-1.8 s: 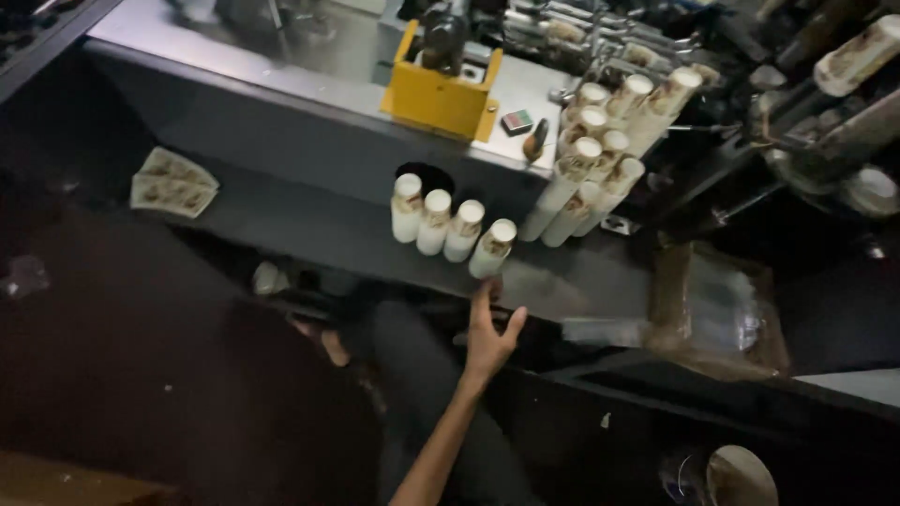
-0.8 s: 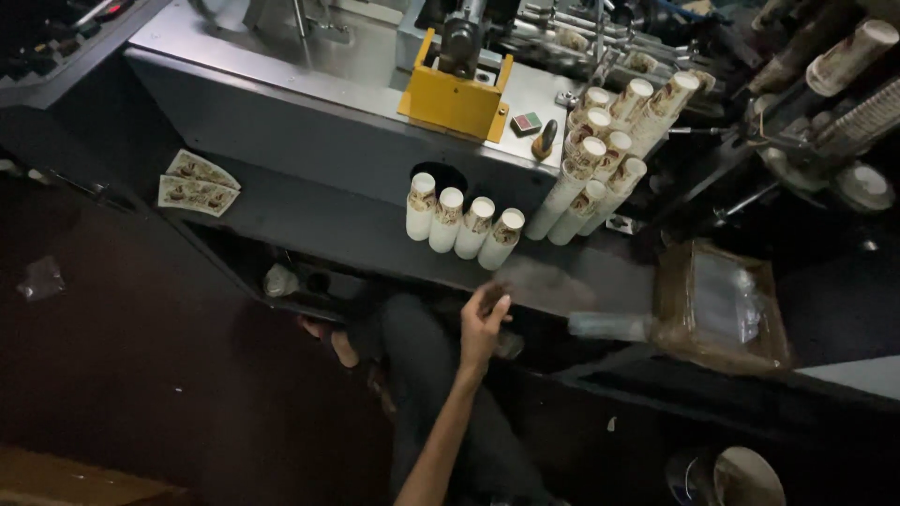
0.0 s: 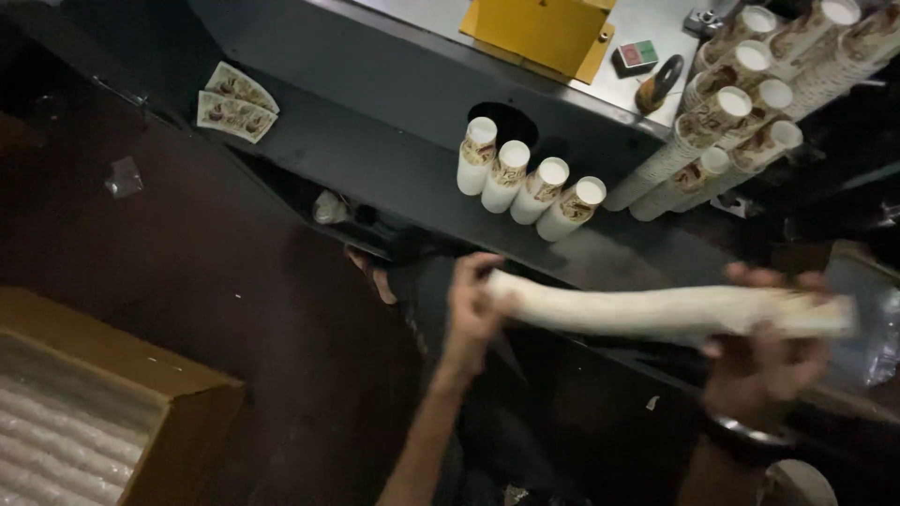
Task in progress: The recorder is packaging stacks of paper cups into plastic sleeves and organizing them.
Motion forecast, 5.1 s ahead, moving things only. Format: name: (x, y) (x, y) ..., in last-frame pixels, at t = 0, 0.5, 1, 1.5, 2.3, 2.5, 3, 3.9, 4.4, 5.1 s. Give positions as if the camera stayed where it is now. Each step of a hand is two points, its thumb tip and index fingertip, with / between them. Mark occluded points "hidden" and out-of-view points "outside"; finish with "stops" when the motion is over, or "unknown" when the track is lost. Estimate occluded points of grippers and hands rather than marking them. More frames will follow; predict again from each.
stack of printed paper cups: (668, 309) (592, 303) (685, 225) (621, 208) (614, 215) stops
stack of printed paper cups: hidden hidden (559, 327) (547, 314) (546, 305) (574, 327) (607, 298) (642, 245) (643, 237) (643, 237)
left hand: (514, 302)/(506, 274) (557, 367)/(572, 295) (560, 341)/(566, 282) (551, 311)/(546, 268) (543, 309)/(544, 265) (551, 316)/(566, 289) (550, 312)/(565, 311) (554, 309)/(567, 301) (558, 315)/(573, 306) (552, 307)/(567, 300)
right hand: (753, 322)/(779, 291) (619, 280)/(611, 260) (630, 259)/(655, 237) (595, 238)/(634, 207) (587, 246)/(622, 219) (619, 278)/(637, 253) (580, 316)/(597, 293) (611, 262)/(641, 250) (596, 317)/(608, 292) (607, 287)/(662, 256)

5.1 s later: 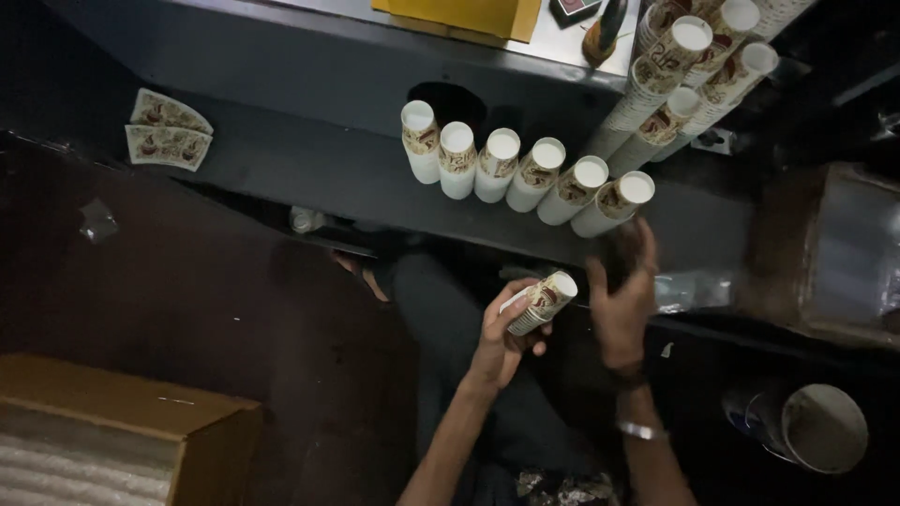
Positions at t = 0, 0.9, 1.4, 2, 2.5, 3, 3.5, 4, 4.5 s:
stack of printed paper cups: (572, 191) (572, 191) (572, 191) (427, 198) (414, 178) stops
stack of printed paper cups: (613, 205) (613, 205) (596, 221) (470, 213) (451, 190) stops
short stack of paper cups: (541, 304) (670, 184) (670, 184) (670, 184) (670, 184) (689, 182) (693, 113) hidden hidden
stack of printed paper cups: (655, 132) (655, 132) (655, 132) (655, 132) (655, 132) (655, 132) (634, 151) (592, 248) (570, 247)
left hand: (523, 297)/(541, 285) (535, 299)/(554, 285) (526, 275)/(508, 235) (456, 246)/(413, 219) (454, 245)/(409, 215) (513, 274)/(502, 248) (514, 273)/(527, 269) (504, 271)/(532, 264) (517, 277)/(534, 268)
right hand: (579, 265)/(633, 222) (650, 215)/(712, 185) (564, 244)/(597, 191) (475, 239)/(487, 211) (524, 230)/(546, 211) (650, 184)/(710, 162) (631, 149)/(682, 126) (553, 275)/(588, 244) (551, 271)/(576, 233)

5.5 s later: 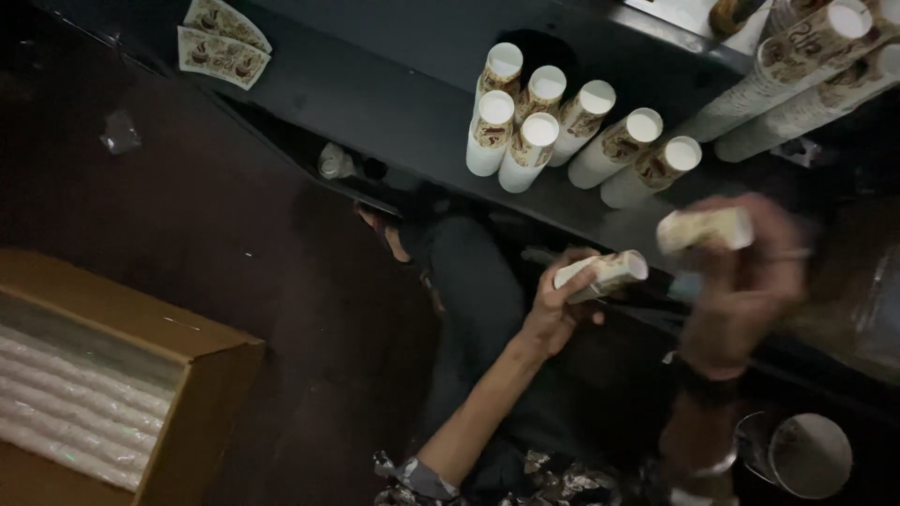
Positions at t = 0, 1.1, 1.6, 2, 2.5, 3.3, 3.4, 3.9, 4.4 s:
stack of printed paper cups: (652, 171) (587, 192) (570, 170) stops
short stack of paper cups: (602, 275) (554, 264) (588, 275) outside (899, 101) hidden hidden hidden hidden
stack of printed paper cups: (809, 105) (809, 105) (809, 105) (809, 105) (821, 143) (685, 233) (692, 216) (701, 203) (644, 202)
stack of printed paper cups: hidden hidden hidden hidden hidden hidden hidden (593, 275) (567, 252)
left hand: (585, 267)/(598, 257) (520, 250)/(557, 251) (547, 250)/(584, 254) (579, 260)/(618, 265) (584, 261)/(609, 268) (553, 254)/(571, 242) (562, 260)/(574, 243) (601, 284)/(606, 253) (552, 259)/(566, 234)
right hand: (700, 239)/(727, 213) (570, 225)/(599, 201) (586, 278)/(599, 241) (828, 186)/outside (802, 138)/(881, 108) (627, 252)/(656, 221) (636, 244)/(648, 217) (631, 253)/(656, 219) (622, 223)/(656, 193)

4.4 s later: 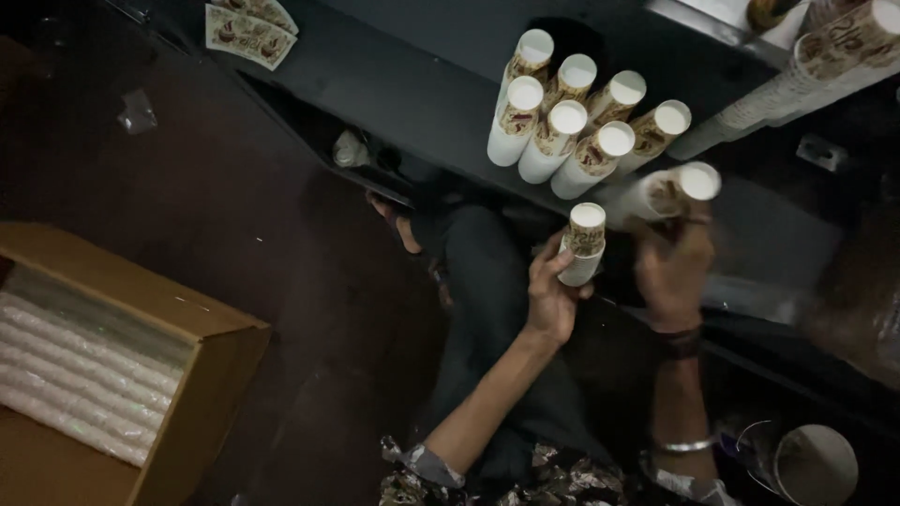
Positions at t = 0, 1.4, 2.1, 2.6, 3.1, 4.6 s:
stack of printed paper cups: (667, 194) (623, 185) stops
stack of printed paper cups: (581, 245) (626, 273) (659, 211) stops
tall stack of paper cups: (787, 76) (787, 76) (787, 76) (789, 74) (882, 130) hidden
left hand: (567, 250)/(582, 227) (584, 264)/(598, 237) (562, 248)/(581, 243) (562, 246)/(582, 245) (565, 244)/(583, 245) (571, 245)/(587, 247)
right hand: (641, 217)/(678, 188) (614, 276)/(642, 246) (633, 227)/(669, 201) (785, 80)/(880, 35) (799, 172)/outside (722, 264)/(797, 224)

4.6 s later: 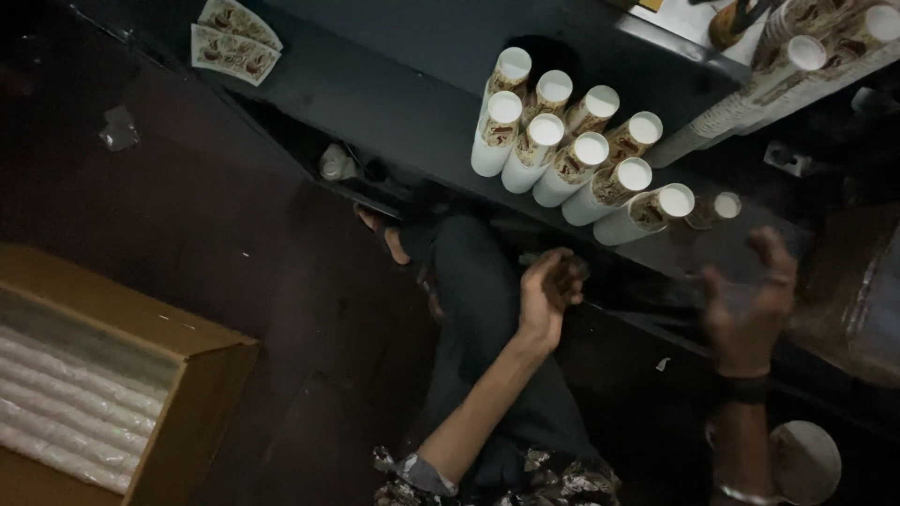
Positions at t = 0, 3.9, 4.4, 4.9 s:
clear plastic sleeve: hidden (459, 340) (464, 340) (461, 363)
left hand: (555, 252)/(571, 254) (471, 330)/(471, 332) (473, 331)/(474, 330) (478, 345)/(478, 354)

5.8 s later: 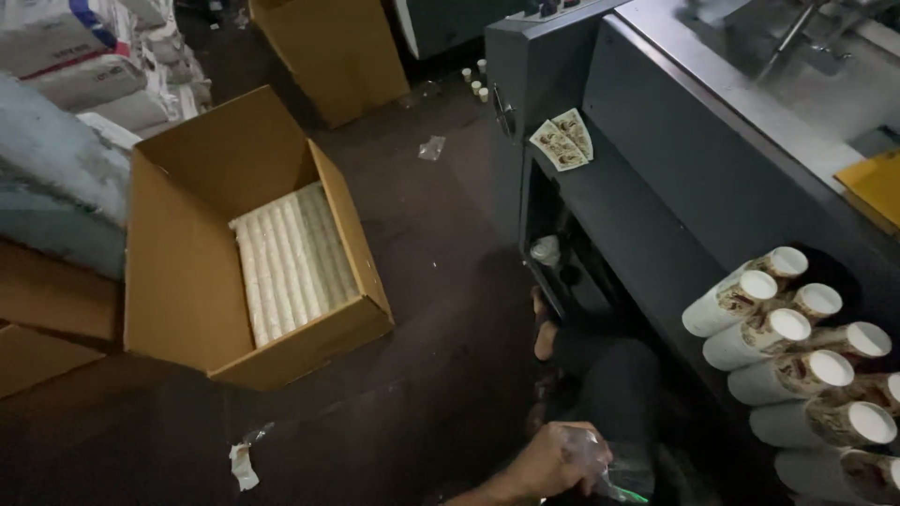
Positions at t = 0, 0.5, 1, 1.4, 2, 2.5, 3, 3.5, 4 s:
stack of printed paper cups: (844, 474) (844, 474) (844, 474) (844, 474) (844, 474) (844, 474) (844, 474) (867, 494) outside
clear plastic sleeve: (593, 461) (604, 459) (614, 475) (607, 478) (567, 474) (581, 478) outside (796, 474) outside
left hand: (602, 459)/(605, 462) (600, 452)/(607, 453) (596, 463)/(611, 459) (599, 450)/(604, 459) (597, 456)/(602, 469) (640, 487)/(655, 468) outside (834, 496)/(853, 476) outside

